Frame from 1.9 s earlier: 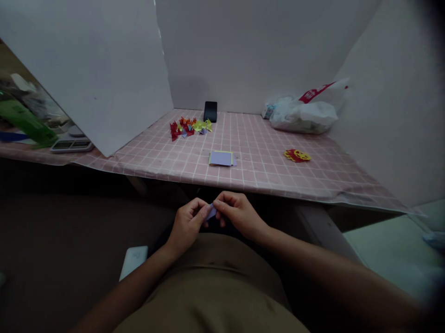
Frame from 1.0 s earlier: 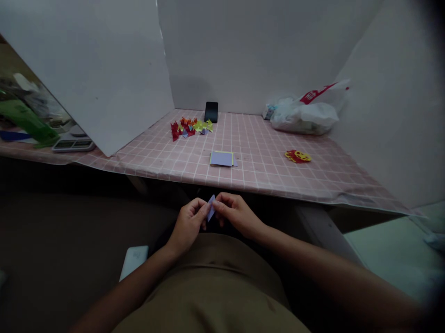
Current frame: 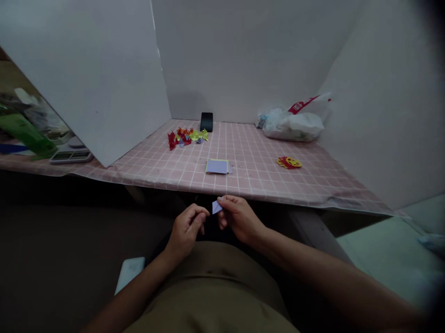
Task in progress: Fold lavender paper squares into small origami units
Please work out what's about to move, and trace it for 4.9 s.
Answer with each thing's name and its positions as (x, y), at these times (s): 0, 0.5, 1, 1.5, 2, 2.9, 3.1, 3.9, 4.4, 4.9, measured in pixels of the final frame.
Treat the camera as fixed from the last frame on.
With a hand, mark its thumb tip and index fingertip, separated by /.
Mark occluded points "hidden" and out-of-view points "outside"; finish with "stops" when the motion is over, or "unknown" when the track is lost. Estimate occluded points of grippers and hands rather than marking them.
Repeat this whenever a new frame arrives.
folded lavender origami paper: (216, 207) (204, 208) (206, 216) (207, 212) (207, 207) (207, 207) (207, 207) (209, 213) (211, 221) (211, 221)
left hand: (208, 214)/(209, 218) (206, 211)/(205, 218) (207, 213)/(205, 216) (207, 214)/(203, 219) (207, 213)/(206, 220) (208, 213)/(206, 221) (208, 214)/(206, 222) (206, 214)/(207, 217) (213, 218)/(213, 224) (214, 219)/(214, 227)
right hand: (215, 199)/(219, 210) (207, 208)/(210, 216) (208, 213)/(213, 221) (213, 205)/(216, 208) (209, 209)/(211, 214) (208, 213)/(211, 214) (208, 213)/(210, 215) (208, 215)/(209, 220) (209, 209)/(213, 219) (209, 207)/(214, 219)

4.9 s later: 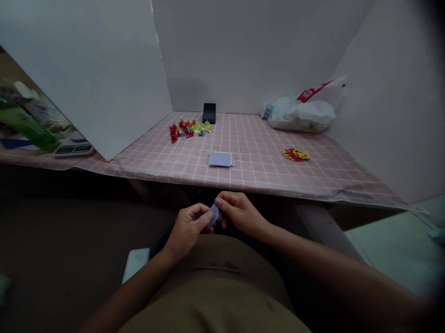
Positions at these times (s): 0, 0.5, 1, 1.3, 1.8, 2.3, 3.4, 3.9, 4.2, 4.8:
folded lavender origami paper: (214, 215) (215, 217) (216, 214) (210, 202) (209, 205) (210, 203) (213, 214) (213, 210) (212, 207) (210, 206)
left hand: (217, 212)/(217, 220) (218, 213)/(216, 220) (218, 214)/(215, 219) (212, 209)/(211, 216) (210, 206)/(211, 209) (211, 205)/(211, 212) (213, 212)/(211, 220) (216, 210)/(209, 214) stops

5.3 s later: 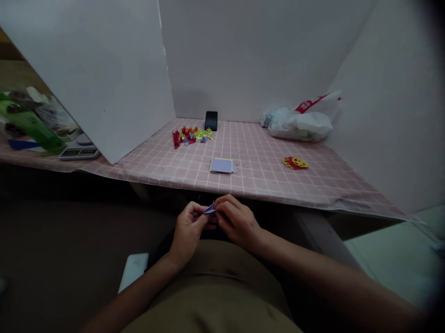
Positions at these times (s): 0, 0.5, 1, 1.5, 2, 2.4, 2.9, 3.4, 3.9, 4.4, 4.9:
folded lavender origami paper: (210, 210) (209, 210) (209, 215) (207, 215) (205, 213) (205, 213) (205, 213) (207, 214) (214, 223) (216, 218) (213, 219)
left hand: (213, 212)/(207, 213) (214, 213)/(210, 207) (210, 211)/(214, 204) (205, 208)/(210, 210) (202, 205)/(207, 207) (204, 206)/(209, 208) (205, 207)/(209, 209) (203, 206)/(208, 209) (209, 210)/(212, 206) (213, 212)/(212, 211) (210, 212)/(211, 214)
right hand: (219, 212)/(216, 218) (218, 212)/(216, 218) (219, 216)/(212, 224) (214, 220)/(207, 224) (214, 219)/(204, 221) (211, 225)/(204, 226) (210, 223)/(204, 228) (213, 215)/(212, 218) (216, 217)/(216, 222) (217, 211)/(219, 218) (213, 211)/(214, 219)

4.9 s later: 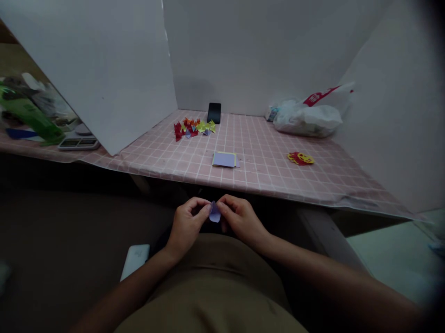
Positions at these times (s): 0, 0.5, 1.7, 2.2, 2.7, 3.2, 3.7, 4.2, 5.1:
folded lavender origami paper: (215, 213) (211, 214) (212, 220) (212, 220) (213, 226) (214, 227) (213, 217) (213, 219) (214, 213)
left hand: (212, 206)/(213, 208) (210, 205)/(210, 210) (213, 208)/(212, 212) (215, 210)/(215, 213) (217, 215)/(217, 218) (217, 217)/(216, 220) (208, 207)/(209, 211) (210, 207)/(210, 213) (212, 206)/(212, 206)
right hand: (216, 205)/(216, 214) (211, 209)/(213, 213) (211, 210)/(214, 214) (212, 210)/(217, 215) (212, 211)/(218, 221) (214, 212)/(221, 221) (210, 216)/(214, 210) (211, 214)/(214, 213) (214, 207)/(218, 210)

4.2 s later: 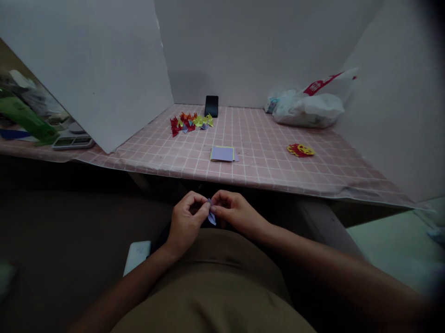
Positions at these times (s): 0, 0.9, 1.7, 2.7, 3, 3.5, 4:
folded lavender origami paper: (211, 214) (212, 208) (212, 208) (210, 210) (210, 212) (211, 209) (208, 200)
left hand: (209, 203)/(209, 208) (210, 201)/(210, 201) (207, 203)/(208, 199) (211, 203)/(211, 206) (210, 204)/(210, 208) (210, 207)/(211, 206) (205, 201)/(204, 193)

